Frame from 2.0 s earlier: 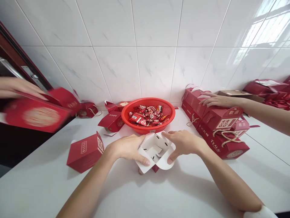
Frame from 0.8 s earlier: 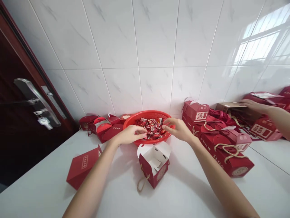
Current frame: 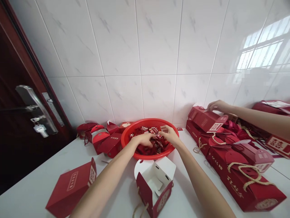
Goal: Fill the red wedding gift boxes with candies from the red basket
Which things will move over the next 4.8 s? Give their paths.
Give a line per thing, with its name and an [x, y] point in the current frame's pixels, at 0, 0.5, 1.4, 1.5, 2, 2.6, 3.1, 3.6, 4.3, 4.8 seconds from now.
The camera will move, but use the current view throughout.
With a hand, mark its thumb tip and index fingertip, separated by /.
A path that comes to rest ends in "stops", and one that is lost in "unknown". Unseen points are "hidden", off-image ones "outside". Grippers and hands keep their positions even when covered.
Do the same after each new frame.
bunch of red and white candy packets: hidden [151, 132] [155, 138] [156, 138] [158, 142] [165, 131] [163, 133] [169, 125] stops
left hand: [152, 148]/[158, 140] [156, 132]/[156, 128] [158, 133]/[158, 129] [157, 130]/[157, 128] [153, 128]/[153, 124] [151, 131]/[160, 125] [152, 132]/[156, 123] [153, 144]/[154, 144] [155, 127]/[158, 128] [157, 137]/[160, 135]
right hand: [159, 132]/[160, 129] [155, 135]/[157, 130] [157, 133]/[161, 134] [157, 132]/[162, 133] [158, 136]/[158, 134] [163, 123]/[162, 125] [159, 130]/[161, 127] [167, 123]/[169, 121] stops

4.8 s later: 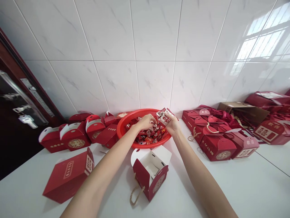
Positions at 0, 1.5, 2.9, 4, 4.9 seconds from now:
red gift box with tan rope handles: [150, 173] [149, 178] [148, 184] [148, 179] [160, 176]
bunch of red and white candy packets: [165, 117] [152, 146] hidden hidden hidden
handful of red wrapped candies: [153, 124] [147, 177] hidden hidden hidden
left hand: [152, 127]/[156, 126] [131, 180]/[138, 159] [143, 175]/[146, 153] [145, 185]/[146, 165] [146, 164]/[154, 148]
right hand: [163, 113]/[165, 111] [144, 150]/[151, 151] [154, 193]/[159, 177] [158, 174]/[147, 155] [165, 150]/[160, 142]

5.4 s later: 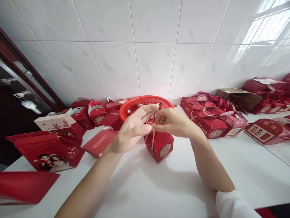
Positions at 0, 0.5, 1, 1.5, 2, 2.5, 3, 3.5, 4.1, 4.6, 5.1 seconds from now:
red gift box with tan rope handles: [159, 144] [156, 146] [198, 104] [191, 88] [183, 92] [185, 91] [190, 93] stops
pinkish-red gift box with arched tabs: [101, 143] [101, 143] [101, 143] [101, 143] [101, 143] [101, 143] [101, 143] [121, 143] [147, 144] [150, 145] [149, 150]
left hand: [153, 126]/[160, 107] [150, 127]/[156, 107] [151, 118]/[153, 118] [150, 122]/[151, 128] [150, 122]/[150, 128] [150, 122]/[150, 129] [153, 123]/[156, 124] [125, 129]/[133, 117] [142, 136]/[141, 143] [141, 136]/[150, 138] [137, 141]/[145, 132]
right hand: [150, 128]/[161, 128] [159, 122]/[155, 122] [214, 75]/[210, 72] [202, 72]/[198, 70] [185, 84]/[187, 82] [183, 90]/[192, 86] [144, 98]/[141, 96] unknown

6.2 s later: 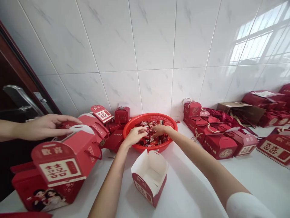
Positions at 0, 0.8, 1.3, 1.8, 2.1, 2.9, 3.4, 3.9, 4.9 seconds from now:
bunch of red and white candy packets: [143, 131] [141, 127] [137, 126] [137, 128] [138, 128] [139, 129] [139, 128] [137, 127] [133, 130]
red wrapped candy: hidden hidden hidden hidden hidden hidden [155, 128] [152, 122] [152, 157]
left hand: [150, 134]/[148, 133] [149, 127]/[146, 130] [143, 125]/[142, 127] [146, 126]/[144, 127] [144, 128]/[143, 128] [143, 127]/[142, 128] [144, 126]/[143, 127] [145, 126]/[144, 124] [141, 115]/[146, 120]
right hand: [152, 139]/[151, 134] [152, 128]/[149, 127] [151, 123]/[151, 127] [154, 123]/[154, 126] [165, 144]/[163, 141] [159, 148]/[148, 145] [154, 131]/[154, 130] [151, 121]/[149, 123] [152, 153]/[147, 152]

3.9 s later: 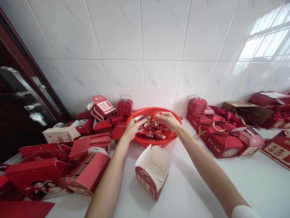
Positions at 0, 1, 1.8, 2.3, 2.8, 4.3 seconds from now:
pinkish-red gift box with arched tabs: [153, 171] [153, 171] [153, 171] [154, 175] [156, 178] [157, 178]
bunch of red and white candy packets: [140, 121] [139, 123] [157, 149] [155, 174] [157, 175] hidden
red wrapped candy: [157, 116] [157, 152] [156, 176] hidden hidden hidden
left hand: [149, 119]/[148, 118] [148, 108]/[152, 113] [154, 139]/[153, 139] [144, 168]/[146, 158] [146, 178]/[148, 159] [157, 175]/[155, 165]
right hand: [155, 115]/[153, 117] [157, 148]/[152, 146] [161, 150]/[162, 151] [161, 160]/[160, 167] [162, 176]/[161, 177] [158, 183]/[162, 168]

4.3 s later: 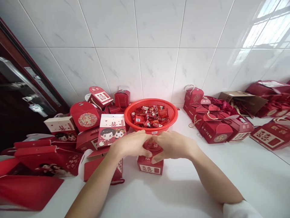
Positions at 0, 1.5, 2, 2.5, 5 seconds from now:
pinkish-red gift box with arched tabs: [151, 158] [201, 100] stops
red gift box with red cord handles: [102, 168] [102, 168] [102, 168] [102, 168] [157, 160]
left hand: [151, 156]/[150, 148] [138, 137]/[136, 127] [132, 134]/[133, 123] [118, 108]/[119, 104] unknown
right hand: [152, 162]/[156, 151] [194, 97]/[201, 92] [192, 97]/[206, 86] [124, 165]/[116, 147] [161, 164]/[165, 158]

